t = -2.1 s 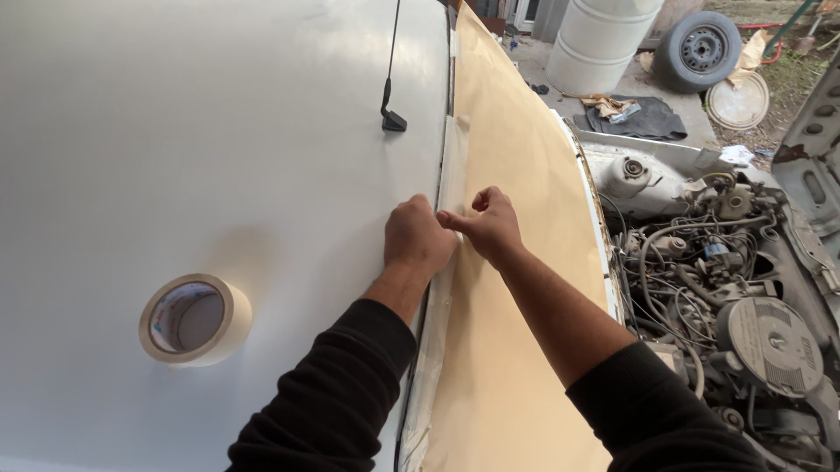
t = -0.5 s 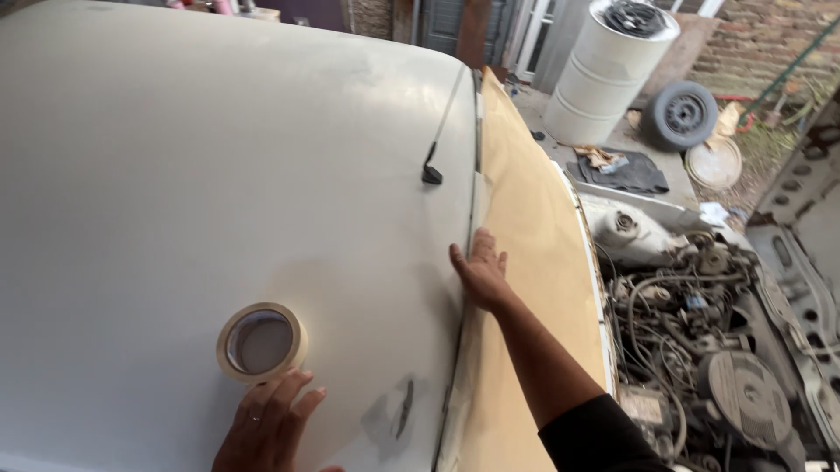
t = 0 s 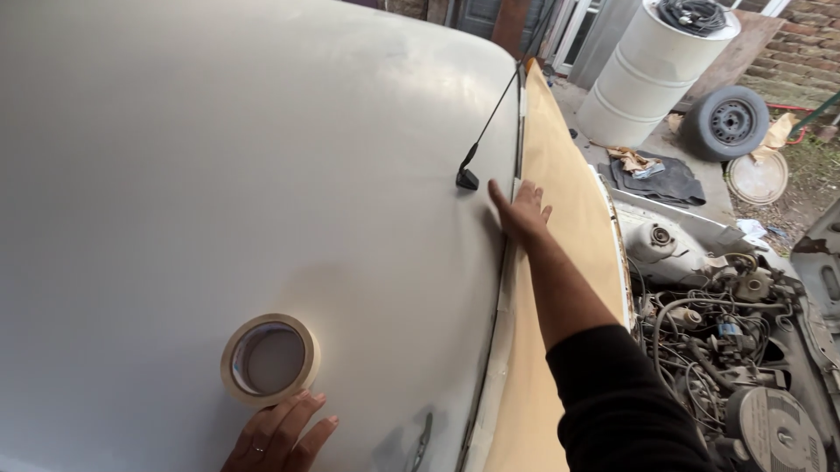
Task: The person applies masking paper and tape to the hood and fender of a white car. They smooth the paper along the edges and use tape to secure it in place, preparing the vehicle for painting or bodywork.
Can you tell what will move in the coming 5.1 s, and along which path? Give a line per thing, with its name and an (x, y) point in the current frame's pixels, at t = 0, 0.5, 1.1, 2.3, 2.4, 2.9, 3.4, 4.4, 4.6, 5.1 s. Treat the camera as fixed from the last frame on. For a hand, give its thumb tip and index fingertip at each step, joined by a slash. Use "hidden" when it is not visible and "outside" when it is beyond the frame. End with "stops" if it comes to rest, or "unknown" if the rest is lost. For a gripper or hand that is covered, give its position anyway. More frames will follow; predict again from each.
left hand: (322, 435)/(327, 417) outside/(320, 407) outside/(317, 411) (365, 463)/(340, 388) (364, 464)/(340, 387) (361, 460)/(337, 385) (361, 466)/(335, 390) (360, 460)/(334, 387) (359, 462)/(331, 388) (354, 461)/(326, 388)
right hand: (489, 187)/(529, 182) (486, 198)/(511, 183) (459, 370)/(491, 312) (501, 164)/(511, 163) (499, 163)/(510, 162) (507, 170)/(509, 165) (511, 176)/(514, 169) (504, 206)/(513, 194) (508, 216)/(513, 201) (503, 222)/(509, 212)

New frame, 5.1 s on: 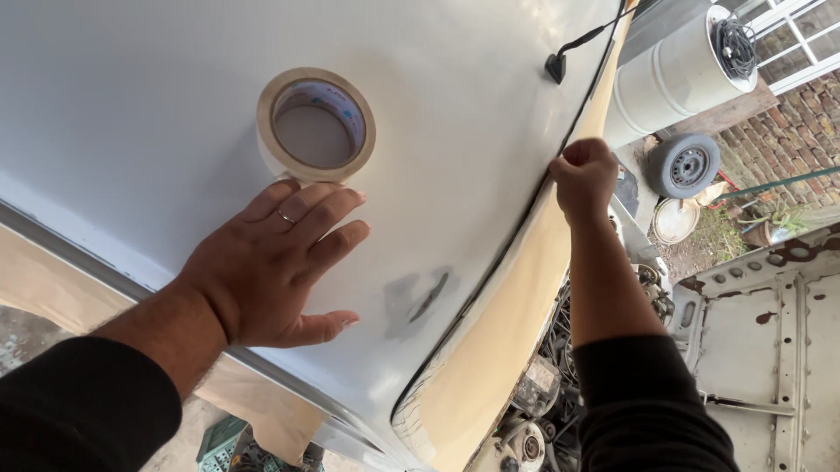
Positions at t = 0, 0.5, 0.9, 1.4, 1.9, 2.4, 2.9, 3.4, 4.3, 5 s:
left hand: (348, 315)/(355, 227) (348, 313)/(354, 225) (350, 312)/(358, 225) (348, 308)/(355, 221) (352, 307)/(354, 217) (365, 301)/(368, 215) (372, 298)/(376, 216) (372, 290)/(375, 209) (374, 290)/(381, 206) (375, 308)/(385, 216)
right hand: (554, 163)/(567, 157) (545, 181)/(559, 175) (535, 196)/(551, 188) (525, 202)/(544, 194) (536, 181)/(558, 182) (565, 131)/(591, 132) (581, 101)/(610, 100) (587, 103)/(590, 107) (548, 164)/(584, 146) (549, 195)/(563, 169)

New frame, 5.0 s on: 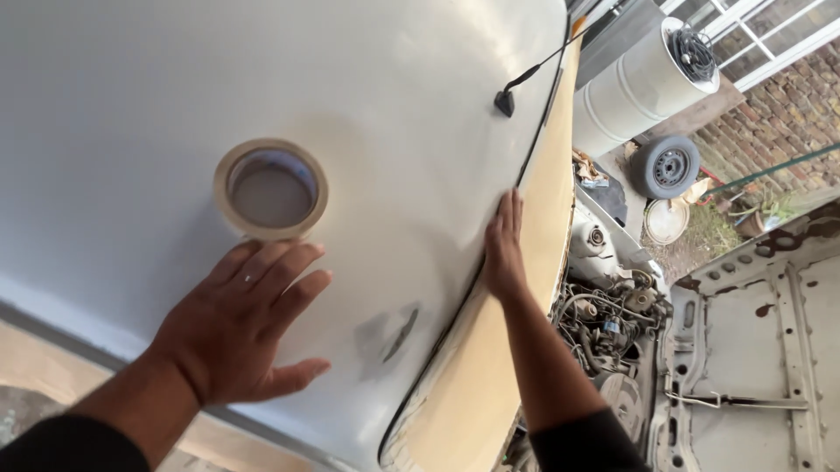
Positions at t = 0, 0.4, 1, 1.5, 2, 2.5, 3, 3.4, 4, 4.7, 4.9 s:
roll of masking tape: (270, 190) (270, 190) (270, 190) (270, 190) (278, 212) outside outside outside outside outside outside
smooth tan masking paper sheet: (534, 256) (534, 256) (534, 256) (534, 256) (534, 256) (534, 256) (534, 256) (534, 256) (534, 256) (430, 316) (431, 313)
left hand: (320, 361)/(320, 274) (337, 370)/(335, 291) (332, 353)/(341, 282) (349, 316)/(336, 252) (268, 277)/(259, 247) outside outside outside outside outside outside
right hand: (494, 221)/(510, 192) (528, 126)/(538, 119) (477, 238)/(505, 218) outside/(418, 469) outside outside outside outside outside (429, 469)/(436, 461) (430, 466)/(443, 459)

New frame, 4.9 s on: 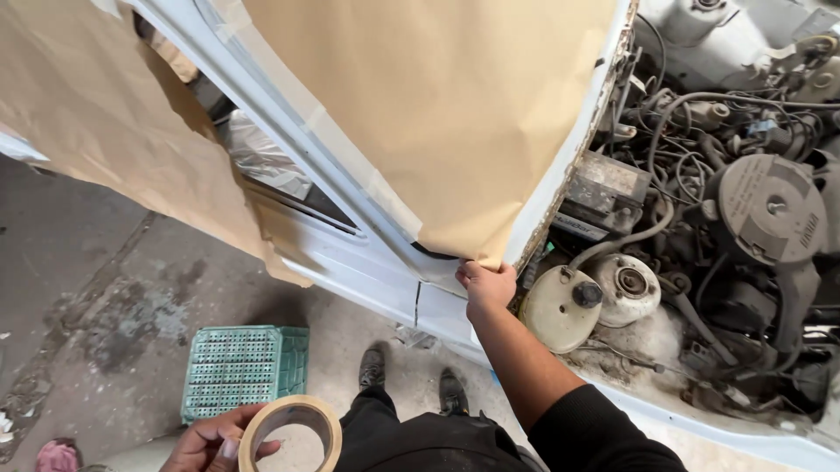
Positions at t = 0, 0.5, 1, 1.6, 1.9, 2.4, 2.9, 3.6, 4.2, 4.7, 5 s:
left hand: (231, 435)/(240, 428) (226, 445)/(237, 439) (230, 445)/(240, 440) (240, 439)/(251, 433) (239, 438)/(251, 432) (245, 431)/(257, 426) (243, 429)/(258, 419) (244, 430)/(259, 419) (245, 431)/(256, 427) (242, 433)/(254, 430) (239, 438)/(249, 434)
right hand: (462, 260)/(482, 255) (481, 260)/(484, 254) (494, 270)/(500, 259) (487, 251)/(500, 250) (490, 251)/(496, 250) (486, 242)/(482, 244) (477, 236)/(501, 236) (491, 247)/(500, 228) (494, 222)/(495, 227) (506, 204)/(524, 178) (493, 221)/(505, 208)

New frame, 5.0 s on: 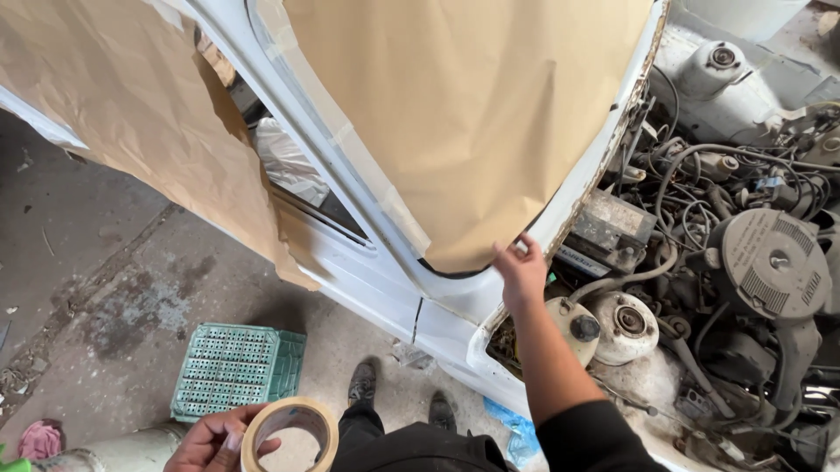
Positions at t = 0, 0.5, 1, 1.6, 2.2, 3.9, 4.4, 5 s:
roll of masking tape: (290, 439) (286, 439) (286, 431) (288, 424) (293, 420) (286, 423) (283, 425) (280, 428)
left hand: (234, 431)/(245, 428) (231, 431)/(242, 428) (235, 426)/(243, 426) (248, 418)/(269, 404) (257, 421)/(264, 413) (261, 425)/(275, 406) unknown
right hand: (501, 242)/(515, 231) (506, 237)/(520, 236) (531, 235)/(505, 223) (522, 246)/(510, 241) (512, 262)/(517, 258) (553, 200)/(543, 217) (553, 196)/(564, 199) (521, 240)/(530, 226)

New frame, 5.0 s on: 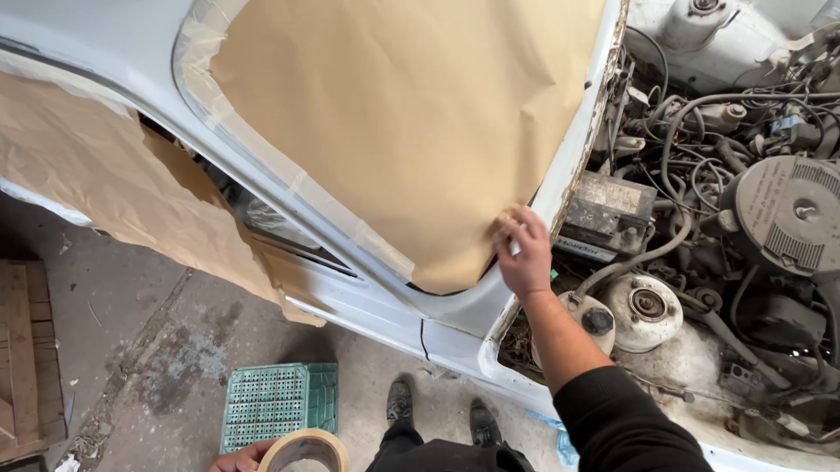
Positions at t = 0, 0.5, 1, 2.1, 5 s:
roll of masking tape: (303, 456) (300, 461) (302, 464) (301, 462) (322, 425)
left hand: (259, 464)/(279, 441) (245, 458)/(253, 452) (246, 463)/(256, 454) (248, 462)/(254, 453) (277, 437)/(281, 441)
right hand: (502, 233)/(508, 217) (475, 275)/(464, 263) (467, 282)/(461, 276) (436, 295)/(439, 285) (459, 219)/(504, 184)

